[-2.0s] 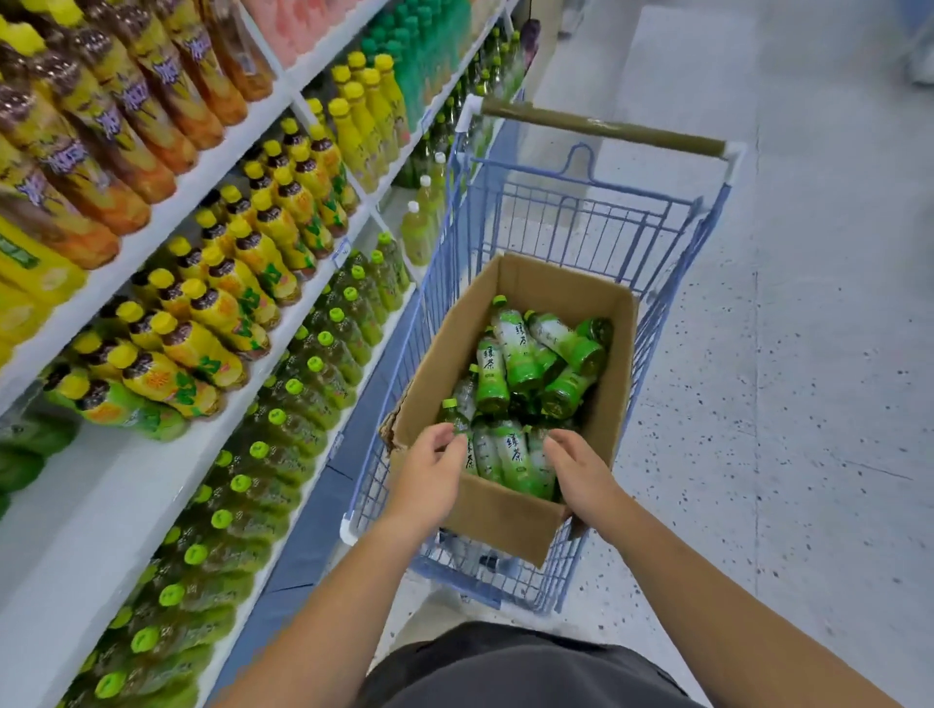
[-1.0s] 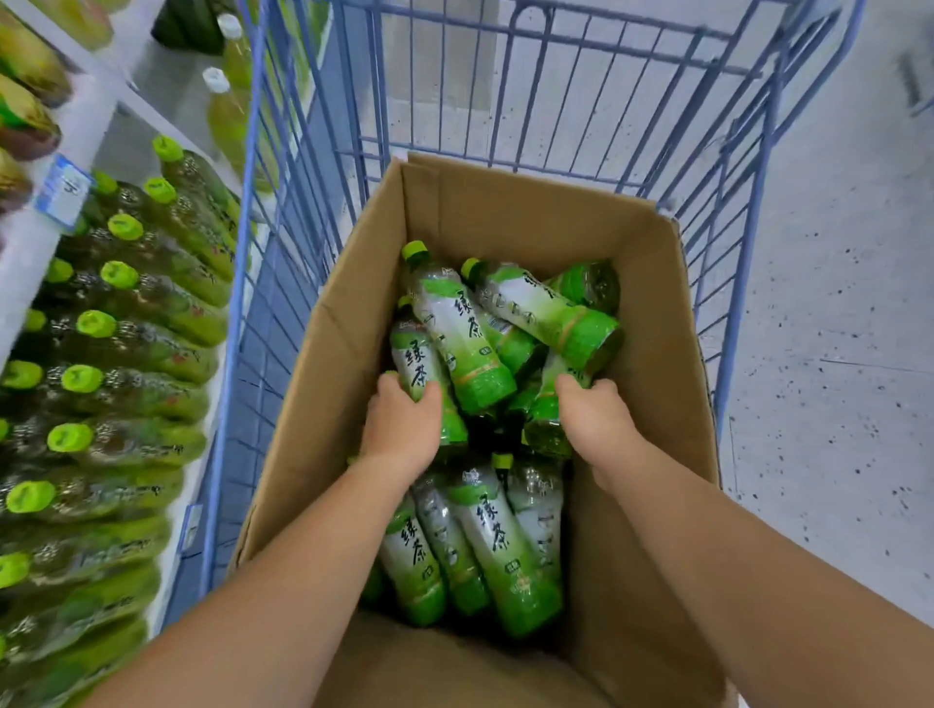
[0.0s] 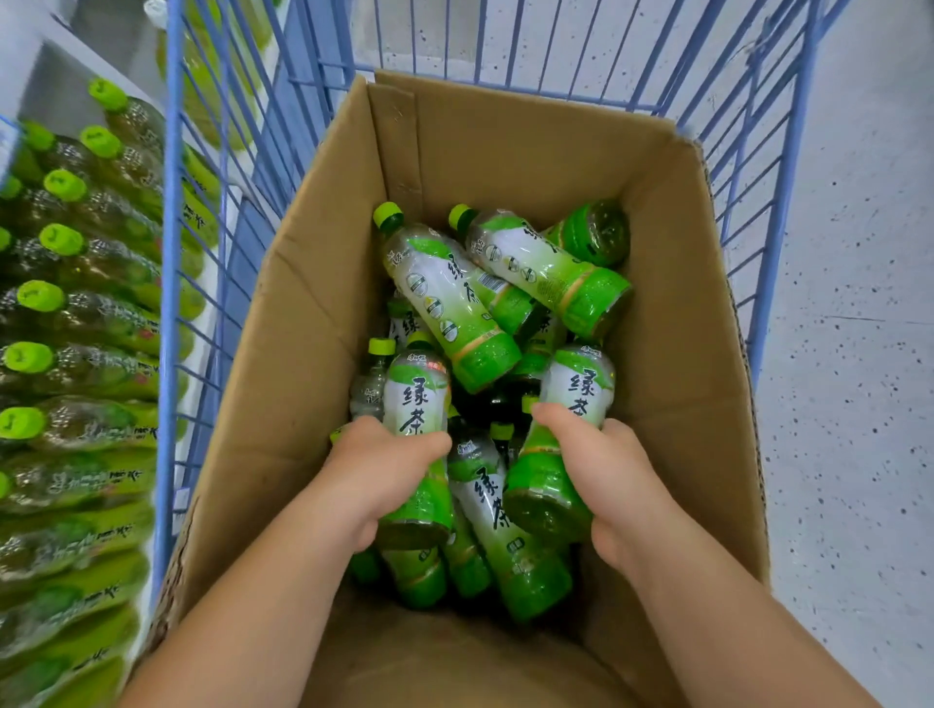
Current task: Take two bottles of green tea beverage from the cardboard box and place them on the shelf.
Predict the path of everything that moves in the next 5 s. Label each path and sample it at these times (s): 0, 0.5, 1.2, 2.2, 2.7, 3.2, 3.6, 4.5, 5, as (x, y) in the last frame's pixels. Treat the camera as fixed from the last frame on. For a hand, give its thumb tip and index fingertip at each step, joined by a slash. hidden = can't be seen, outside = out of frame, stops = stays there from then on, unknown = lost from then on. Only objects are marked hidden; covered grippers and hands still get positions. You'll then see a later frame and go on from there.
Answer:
green tea bottle: (416, 445) (419, 480) hidden hidden hidden hidden hidden hidden hidden
green tea bottle: (562, 438) (560, 493) hidden hidden hidden hidden hidden hidden hidden
left hand: (454, 444)/(438, 449) (445, 498)/(442, 499) outside unknown
right hand: (519, 410)/(533, 423) (517, 495)/(524, 483) outside unknown

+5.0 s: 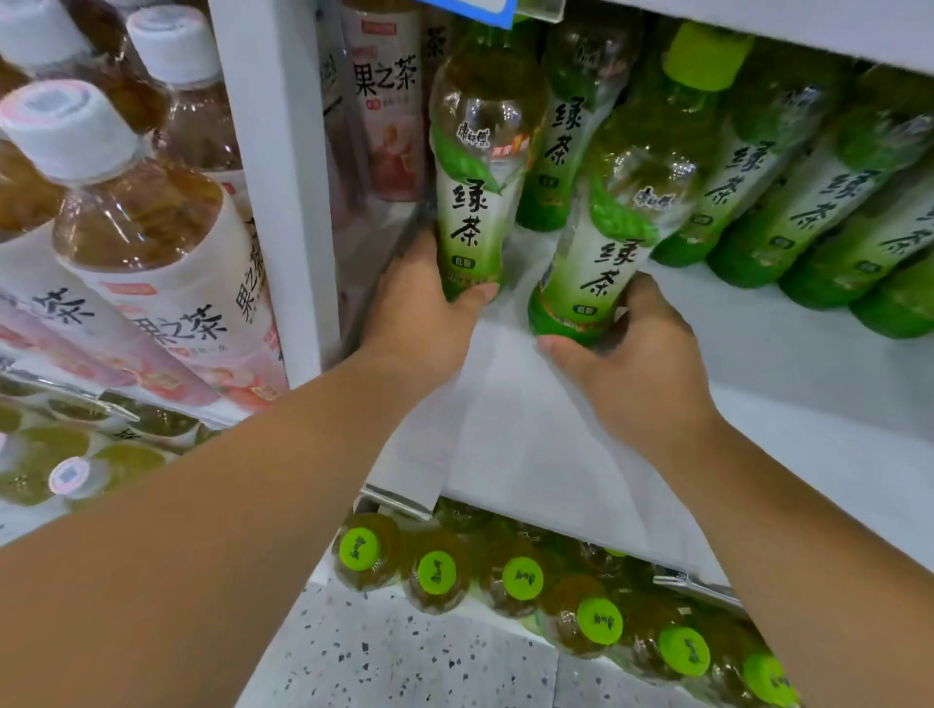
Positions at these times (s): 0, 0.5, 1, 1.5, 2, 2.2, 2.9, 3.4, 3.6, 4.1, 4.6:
green tea bottle: (479, 168) (471, 152) (465, 152) (467, 153) (462, 194) stops
green tea bottle: (620, 219) (583, 157) (565, 160) (567, 161) (550, 202) stops
left hand: (497, 284)/(460, 232) (482, 247)/(437, 216) (474, 243)/(438, 216) (480, 241)/(438, 222) (470, 282)/(446, 244) (460, 325)/(424, 294) outside/(313, 597) unknown
right hand: (537, 341)/(589, 293) (516, 268)/(560, 236) (510, 265)/(555, 225) (514, 265)/(559, 224) (544, 294)/(575, 263) (547, 327)/(571, 297) outside unknown

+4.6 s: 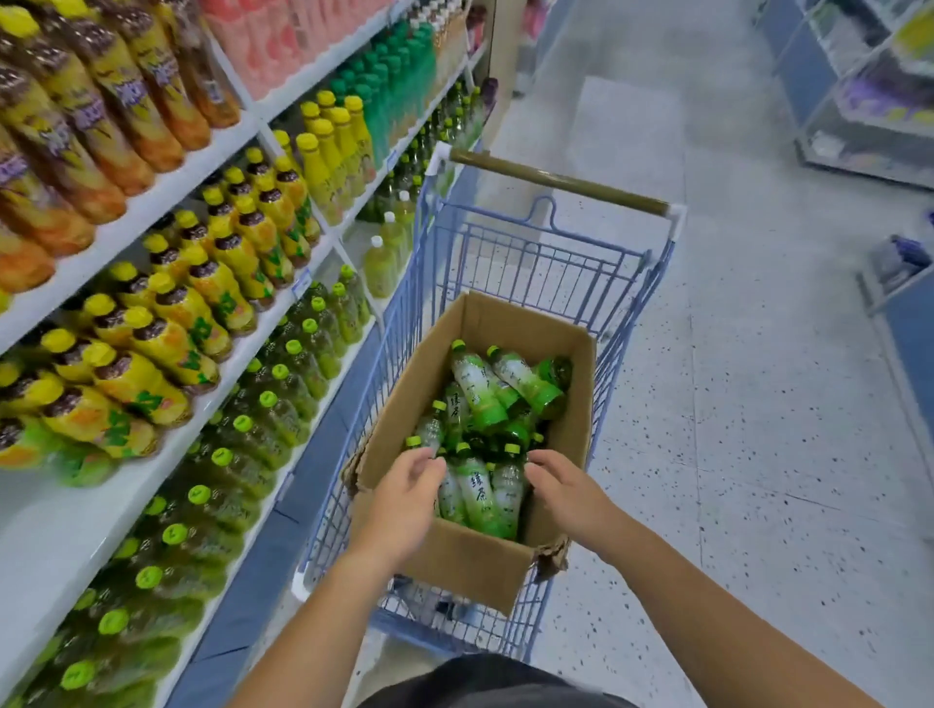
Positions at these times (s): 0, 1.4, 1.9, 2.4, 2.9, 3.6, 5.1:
green tea bottle: (476, 384) (470, 386) (464, 412) (450, 422) (429, 434) outside outside
green tea bottle: (525, 380) (519, 388) (508, 393) (505, 430) (501, 425) (282, 550) outside
left hand: (439, 453)/(436, 443) (490, 395)/(464, 393) (484, 420)/(463, 421) (468, 436)/(450, 424) (449, 453)/(428, 431) (120, 695)/(73, 684) outside
right hand: (526, 460)/(526, 448) (511, 402)/(512, 407) (496, 391)/(494, 406) (495, 452)/(493, 448) (485, 444)/(490, 444) (265, 600)/(283, 569) outside

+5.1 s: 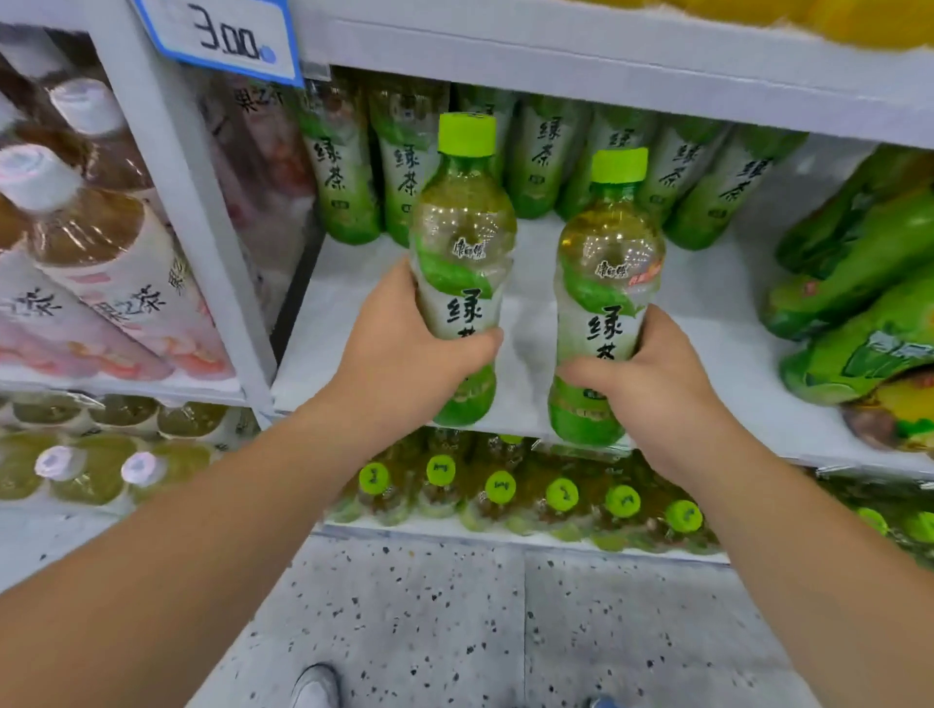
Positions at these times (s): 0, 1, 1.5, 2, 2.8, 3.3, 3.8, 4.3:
green tea bottle: (461, 277) (473, 225) (480, 173) (480, 172) (482, 172) (484, 172) (473, 188) (473, 188)
green tea bottle: (603, 299) (612, 265) (572, 190) (565, 185) (558, 181) (557, 181) (541, 200) (541, 200)
left hand: (503, 336)/(463, 280) (484, 320)/(451, 272) (485, 259)/(440, 244) (469, 257)/(449, 250) (462, 248)/(458, 254) (459, 255)/(454, 252) (476, 258)/(458, 246) (422, 413)/(421, 404)
right hand: (556, 371)/(583, 326) (541, 347)/(574, 308) (529, 273)/(562, 234) (523, 259)/(551, 224) (519, 245)/(554, 216) (521, 250)/(552, 224) (544, 283)/(565, 276) (558, 480)/(579, 459)

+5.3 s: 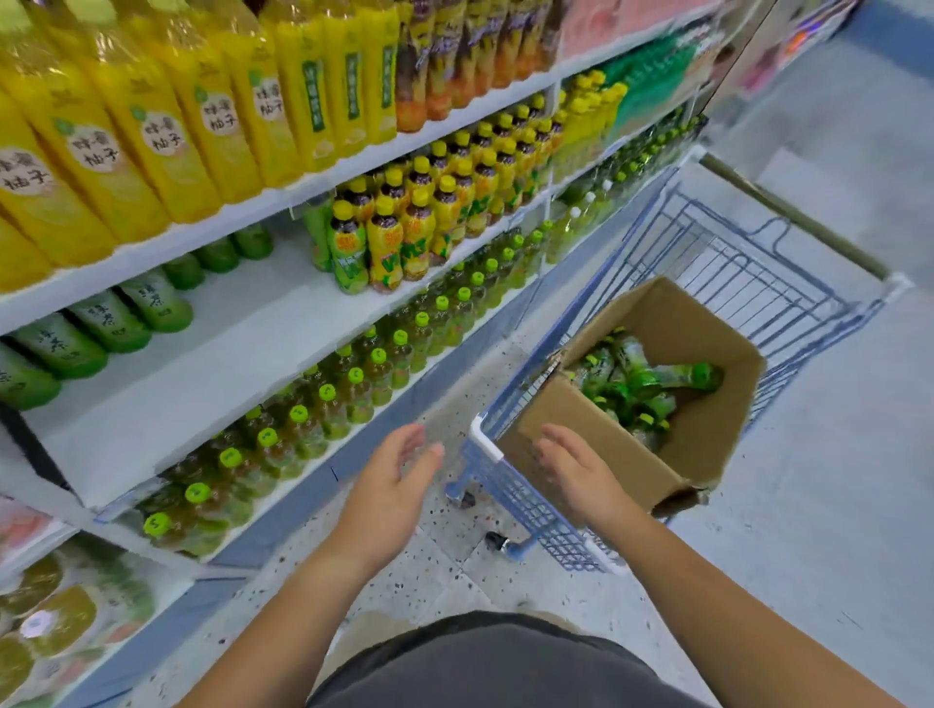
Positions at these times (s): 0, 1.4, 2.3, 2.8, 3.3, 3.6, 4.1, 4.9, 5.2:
green tea bottle: hidden (613, 391) (571, 410) (606, 386) (605, 382) (618, 377) (615, 345) (338, 377) (255, 365)
green tea bottle: (632, 359) (632, 359) (633, 354) (636, 373) (653, 385) (671, 387) (676, 360) (406, 347) (333, 346)
left hand: (436, 439)/(427, 418) (633, 349)/(627, 368) (593, 406)/(569, 397) (632, 387)/(614, 392) (633, 383)/(613, 387) (645, 394)/(626, 385) (629, 362)/(618, 347) (361, 372)/(333, 363) (289, 370)/(258, 357)
right hand: (541, 438)/(536, 424) (700, 373)/(692, 381) (623, 370)/(638, 361) (628, 379)/(626, 386) (643, 397)/(637, 398) (657, 392)/(653, 394) (662, 363)/(651, 365) (392, 363)/(395, 367) (329, 367)/(332, 363)

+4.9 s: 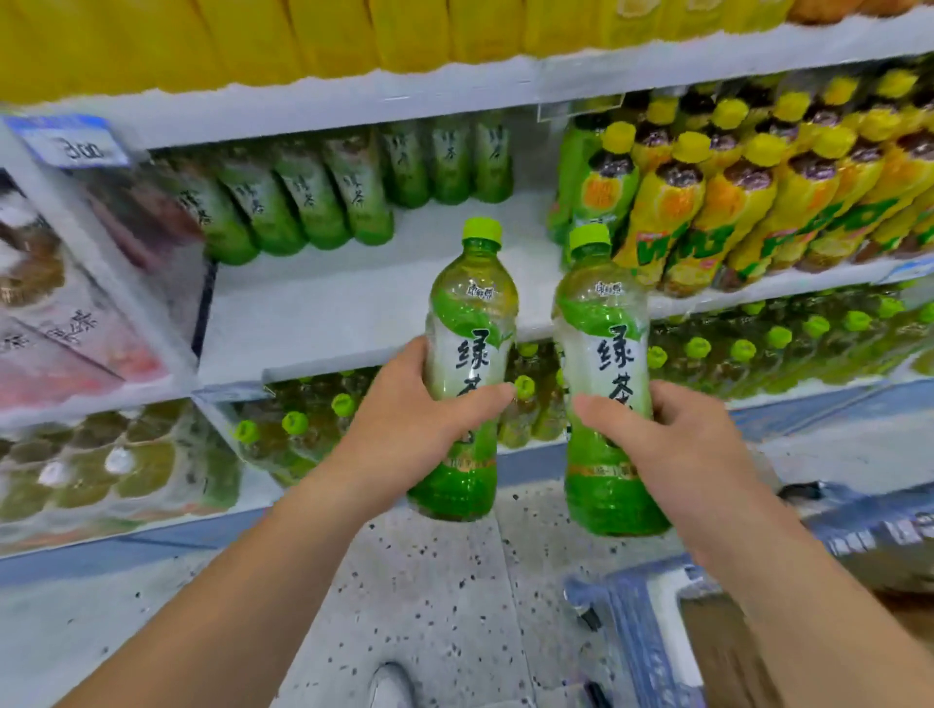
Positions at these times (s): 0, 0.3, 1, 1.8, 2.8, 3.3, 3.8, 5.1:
green tea bottle: (467, 372) (366, 296) (378, 216) (400, 190) (403, 170) (403, 170) (401, 169) (378, 168)
green tea bottle: (606, 380) (476, 318) (476, 217) (468, 189) (459, 163) (457, 163) (453, 162) (423, 162)
left hand: (505, 383)/(473, 347) (416, 329)/(393, 294) (416, 253)/(388, 220) (429, 259)/(405, 243) (421, 231)/(410, 243) (418, 230)/(412, 242) (415, 232)/(412, 245) (404, 336)/(403, 333)
right hand: (565, 396)/(568, 405) (473, 353)/(482, 350) (461, 268)/(470, 244) (450, 253)/(470, 226) (448, 226)/(462, 206) (447, 218)/(472, 198) (450, 218)/(468, 210) (484, 364)/(502, 354)

